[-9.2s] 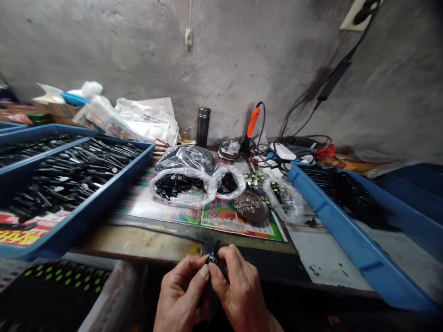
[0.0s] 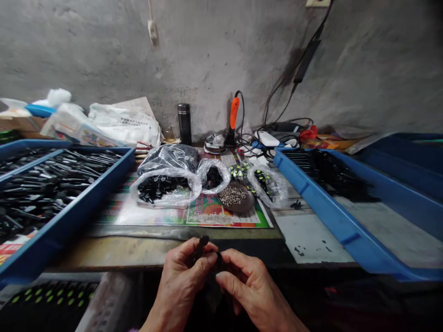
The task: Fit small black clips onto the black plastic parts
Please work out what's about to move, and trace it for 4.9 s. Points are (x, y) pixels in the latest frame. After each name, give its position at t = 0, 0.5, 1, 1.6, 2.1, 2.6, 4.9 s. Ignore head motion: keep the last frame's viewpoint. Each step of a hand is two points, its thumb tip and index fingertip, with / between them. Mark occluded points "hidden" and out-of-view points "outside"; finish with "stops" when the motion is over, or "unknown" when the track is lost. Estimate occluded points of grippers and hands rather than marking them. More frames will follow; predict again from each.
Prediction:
small black clip: (202, 243) (201, 242) (201, 239) (216, 257) (215, 256) (218, 259) hidden
left hand: (222, 254)/(217, 253) (219, 255)/(215, 253) (216, 254)/(211, 247) (215, 270)/(218, 280) (217, 268)/(219, 275) (221, 270)/(226, 276) unknown
right hand: (215, 274)/(219, 282) (212, 277)/(212, 284) (208, 274)/(212, 284) (215, 270)/(210, 260) (214, 273)/(207, 259) (216, 272)/(209, 263) (184, 183)/(184, 186)

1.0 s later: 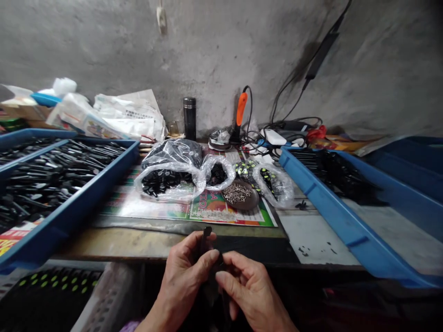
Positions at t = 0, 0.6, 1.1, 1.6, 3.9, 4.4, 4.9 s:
long black plastic part with round head: (219, 269) (221, 267) (219, 267) (222, 268) hidden hidden (198, 252)
small black clip: (206, 234) (221, 253) (220, 252) (222, 255) hidden hidden (200, 248)
small black clip with round base and stem: hidden hidden hidden hidden hidden (188, 177) (216, 223)
left hand: (221, 250)/(216, 243) (220, 266)/(222, 276) (222, 264)/(223, 271) (226, 267)/(230, 272) unknown
right hand: (212, 270)/(215, 279) (220, 266)/(214, 256) (219, 269)/(211, 254) (221, 268)/(213, 258) (189, 178)/(188, 182) (187, 174)/(187, 174) (216, 217)/(217, 221)

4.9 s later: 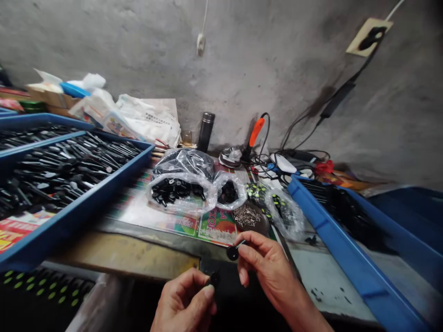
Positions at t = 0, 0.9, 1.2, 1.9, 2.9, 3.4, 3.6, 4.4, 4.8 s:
long black plastic part with round head: (213, 282) (240, 318) (240, 321) (240, 326) (235, 293) (232, 290) (232, 288) (229, 284) (229, 290)
small black clip with round base and stem: (234, 251) (251, 299) (250, 303) (244, 314) (239, 284) (237, 280) (236, 279) (233, 274) (233, 279)
left hand: (218, 282)/(212, 296) (252, 320)/outside (252, 326)/outside (249, 324)/outside (247, 296)/(230, 306) unknown
right hand: (237, 244)/(233, 247) (251, 280)/(253, 285) (249, 287)/(247, 291) (240, 292)/(242, 308) (267, 245)/(259, 245) (255, 235)/(250, 226) (255, 235)/(251, 229) (254, 265)/(255, 275) (244, 291)/(243, 307)

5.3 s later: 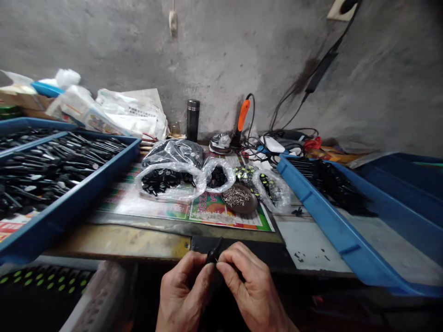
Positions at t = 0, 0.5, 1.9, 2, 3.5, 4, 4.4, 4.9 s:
long black plastic part with round head: (210, 261) (212, 263) (219, 269) (220, 271) (222, 272) (218, 272) (223, 275) (219, 272)
small black clip with round base and stem: (215, 251) (216, 252) (223, 256) (223, 262) (224, 264) (223, 258) (226, 266) (226, 260)
left hand: (218, 264)/(214, 270) (221, 264)/(215, 277) (225, 267)/(217, 281) (226, 269)/(219, 284) (230, 273)/(220, 289) (227, 271)/(216, 285) (230, 276)/(219, 290) (228, 271)/(218, 288)
right hand: (223, 259)/(222, 275) (211, 258)/(212, 267) (220, 252)/(217, 260) (223, 249)/(219, 262) (222, 248)/(221, 267) (217, 264)/(216, 265) (224, 254)/(221, 270) (217, 267)/(217, 266)

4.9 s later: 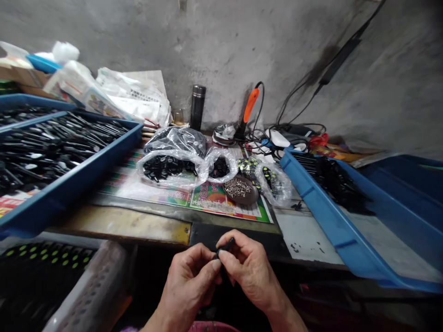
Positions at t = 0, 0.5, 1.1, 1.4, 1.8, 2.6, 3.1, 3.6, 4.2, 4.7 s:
long black plastic part with round head: (218, 256) (222, 260) (216, 257) (224, 263) (217, 257) (217, 259) (218, 260) (218, 257) (217, 257) (219, 261)
small black clip with round base and stem: (226, 245) (225, 252) (224, 245) (226, 257) (225, 246) (225, 248) (225, 250) (223, 247) (225, 247) (225, 251)
right hand: (216, 252)/(216, 251) (223, 240)/(221, 256) (216, 250)/(215, 250) (224, 241)/(221, 259) (217, 252)/(216, 251) (218, 254)/(218, 255) (218, 247)/(218, 257) (218, 246)/(215, 251) (216, 254)/(217, 253) (221, 243)/(221, 257)

